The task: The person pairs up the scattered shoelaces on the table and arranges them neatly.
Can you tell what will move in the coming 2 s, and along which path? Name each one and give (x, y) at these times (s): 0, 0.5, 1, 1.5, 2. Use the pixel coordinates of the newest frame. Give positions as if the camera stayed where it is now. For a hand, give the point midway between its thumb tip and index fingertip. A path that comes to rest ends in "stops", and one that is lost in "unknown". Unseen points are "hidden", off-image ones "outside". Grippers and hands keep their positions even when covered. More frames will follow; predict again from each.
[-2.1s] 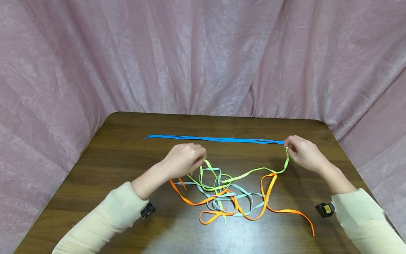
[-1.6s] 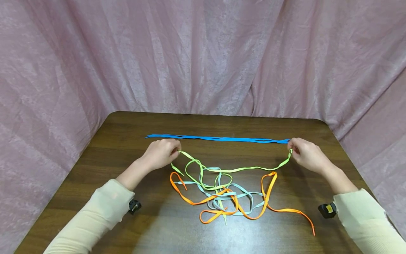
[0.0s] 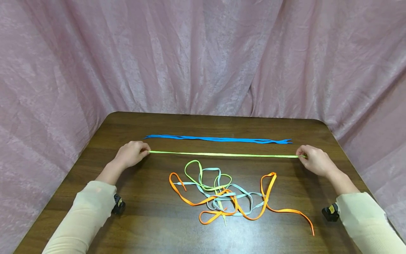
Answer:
neon green shoelace: (220, 155) (220, 154) (219, 152) (218, 147) (217, 146)
left hand: (148, 152) (142, 149) (140, 148) (140, 144) (140, 143)
right hand: (296, 157) (296, 156) (295, 155) (292, 149) (291, 148)

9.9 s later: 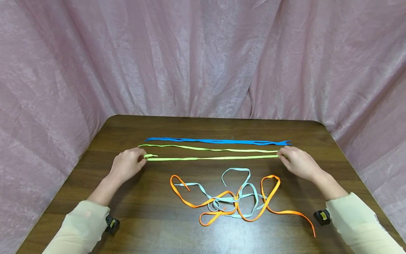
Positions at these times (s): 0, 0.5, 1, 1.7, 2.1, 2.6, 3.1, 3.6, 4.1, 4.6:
neon green shoelace: (213, 158) (215, 158) (215, 159) (217, 160) (216, 155) (217, 152) stops
left hand: (144, 159) (141, 157) (136, 156) (137, 153) (138, 149) (140, 146) stops
right hand: (276, 157) (284, 156) (289, 157) (291, 158) (291, 155) (290, 153) stops

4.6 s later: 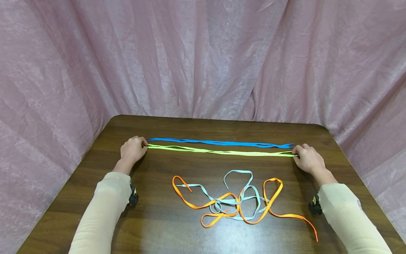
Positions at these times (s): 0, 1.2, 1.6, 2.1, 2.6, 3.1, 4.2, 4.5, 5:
pale blue shoelace: (218, 208) (218, 208) (218, 208) (218, 208) (218, 207) (218, 208) (226, 203) (228, 203) (223, 197)
left hand: (145, 146) (163, 148) (175, 154) (189, 165) (199, 176) (203, 180) (224, 200) (223, 202) (215, 194)
right hand: (291, 155) (264, 154) (245, 160) (228, 171) (227, 172) (227, 164) (251, 149) (253, 149) (260, 151)

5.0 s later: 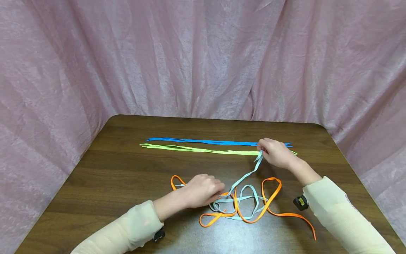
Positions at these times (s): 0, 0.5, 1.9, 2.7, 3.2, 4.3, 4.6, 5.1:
pale blue shoelace: (222, 197) (214, 182) (216, 161) (220, 161) (219, 163) (218, 159) stops
left hand: (214, 193) (203, 184) (160, 159) (141, 158) (138, 158) (140, 155) stops
right hand: (259, 151) (268, 155) (289, 161) (296, 162) (295, 163) (292, 161) stops

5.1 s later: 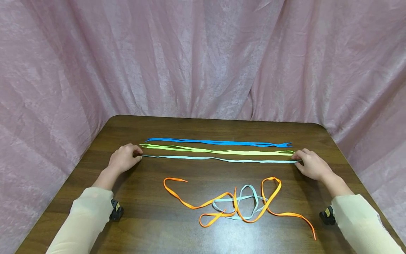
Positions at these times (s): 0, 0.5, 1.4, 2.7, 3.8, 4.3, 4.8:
orange shoelace: (280, 181) (280, 181) (280, 181) (266, 201) (262, 195) stops
left hand: (141, 155) (150, 156) (186, 176) (243, 208) (245, 213) stops
right hand: (291, 161) (282, 162) (266, 179) (259, 193) (258, 196) (257, 193) (256, 193)

